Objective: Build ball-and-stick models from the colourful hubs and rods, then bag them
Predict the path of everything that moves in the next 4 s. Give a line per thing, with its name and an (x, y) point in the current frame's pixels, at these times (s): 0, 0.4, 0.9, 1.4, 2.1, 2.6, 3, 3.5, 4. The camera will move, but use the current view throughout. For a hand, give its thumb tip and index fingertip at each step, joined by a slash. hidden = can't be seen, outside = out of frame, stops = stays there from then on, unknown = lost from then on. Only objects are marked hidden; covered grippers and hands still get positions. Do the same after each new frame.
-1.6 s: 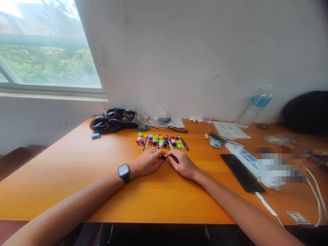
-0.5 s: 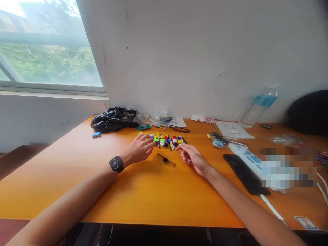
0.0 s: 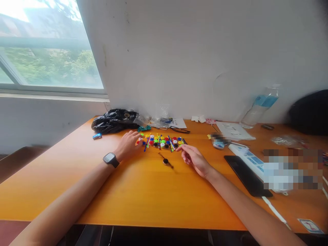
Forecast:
black hub with black rod: (166, 161) (166, 161) (166, 161) (166, 161) (166, 161) (165, 162) (172, 160) (201, 136) (203, 147)
blue rod: (147, 144) (147, 144) (147, 144) hidden hidden (157, 170) (163, 171) stops
left hand: (141, 140)/(143, 139) (145, 145)/(144, 145) (143, 144)/(142, 147) (146, 145)/(145, 146) (145, 145)/(143, 147) (157, 163)/(156, 165) (164, 170)/(162, 168) (165, 169)/(164, 165) (166, 170)/(166, 163)
right hand: (181, 145)/(177, 152) (180, 145)/(177, 152) (180, 145)/(176, 152) (179, 146)/(175, 153) (175, 152)/(173, 154) (171, 166)/(162, 162) (175, 160)/(173, 160) (203, 136)/(199, 135) (200, 152)/(201, 149)

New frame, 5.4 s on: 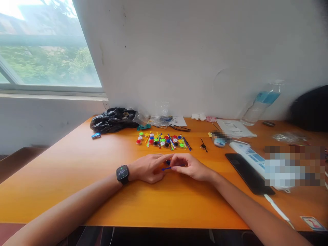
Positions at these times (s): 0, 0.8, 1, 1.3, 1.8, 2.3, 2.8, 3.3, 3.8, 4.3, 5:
blue rod: (170, 168) (173, 161) (173, 161) (173, 162) (174, 163) (173, 164) (169, 163) stops
left hand: (163, 174)/(175, 160) (162, 161)/(162, 164) (163, 162)/(163, 163) (164, 162)/(164, 163) (163, 162)/(167, 163) (163, 162)/(167, 162) (157, 150)/(161, 149) (158, 152)/(158, 152) (158, 155)/(155, 158) (158, 155)/(156, 157) (159, 154)/(158, 157)
right hand: (171, 168)/(172, 167) (170, 162)/(169, 164) (171, 163)/(168, 165) (172, 164)/(167, 164) (171, 164)/(168, 165) (171, 165)/(169, 167) (179, 153)/(175, 153) (178, 149)/(177, 156) (176, 151)/(176, 157) (177, 149)/(175, 148) (178, 147)/(176, 147)

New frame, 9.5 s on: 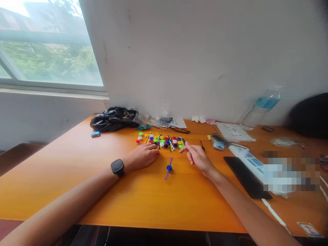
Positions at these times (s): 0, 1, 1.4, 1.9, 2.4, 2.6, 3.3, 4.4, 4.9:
blue hub: (169, 168) (170, 168) (170, 168) (181, 148) (209, 147) (208, 148) hidden (209, 148) (209, 148)
blue rod: (169, 168) (170, 167) (168, 168) (185, 149) (207, 145) (206, 145) hidden (210, 148) (210, 148)
left hand: (158, 155)/(158, 157) (142, 139)/(144, 134) (147, 144)/(146, 137) (147, 143)/(148, 141) (147, 144)/(146, 148) (146, 143)/(145, 145) (144, 143)/(147, 145) (137, 134)/(138, 138) (140, 139)/(137, 141)
right hand: (185, 142)/(180, 154) (171, 181)/(165, 158) (170, 182)/(163, 162) (182, 151)/(178, 147) (208, 150)/(207, 150) (208, 149)/(207, 147) (196, 143)/(196, 141) (182, 151)/(182, 152) (181, 153)/(181, 154)

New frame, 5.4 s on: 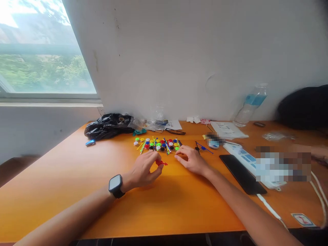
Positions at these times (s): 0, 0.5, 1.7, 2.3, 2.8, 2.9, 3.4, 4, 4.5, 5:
red hub: (159, 163) (165, 167) (164, 166) (164, 166) (164, 167) (164, 168) (165, 167) (165, 166) (164, 171) (164, 171)
red rod: (163, 163) (161, 166) (163, 160) (165, 163) (167, 165) (168, 166) (168, 165) (168, 163) (162, 172) (162, 172)
left hand: (161, 164)/(158, 165) (166, 169)/(160, 171) (160, 162)/(164, 161) (161, 166)/(167, 167) (162, 169)/(167, 169) (162, 168)/(166, 169) (161, 168)/(166, 168) (162, 168)/(166, 167) (159, 160)/(163, 155) (154, 152)/(157, 151)
right hand: (177, 156)/(177, 157) (174, 158)/(174, 161) (171, 162)/(166, 162) (173, 164)/(165, 165) (172, 166)/(165, 166) (172, 167)/(164, 166) (172, 165)/(165, 167) (171, 164)/(166, 163) (173, 153)/(170, 156) (173, 151)/(173, 159)

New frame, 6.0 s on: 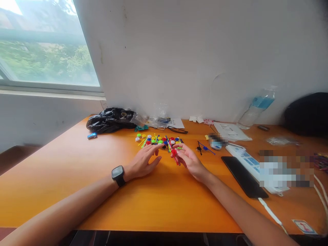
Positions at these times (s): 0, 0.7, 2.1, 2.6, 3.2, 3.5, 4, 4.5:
red hub: (174, 153) (173, 154) (183, 146) (195, 144) (208, 143) (204, 148) (205, 150) (206, 152)
red rod: (176, 157) (175, 158) (185, 147) (208, 137) (207, 143) (204, 146) (205, 149) (207, 152)
left hand: (159, 157)/(165, 146) (163, 167)/(155, 170) stops
right hand: (176, 150)/(174, 150) (175, 151)/(174, 152) (185, 141)/(182, 146) (203, 133)/(202, 136) (206, 146)/(205, 146) (205, 148)/(204, 149) (205, 149)/(203, 146) unknown

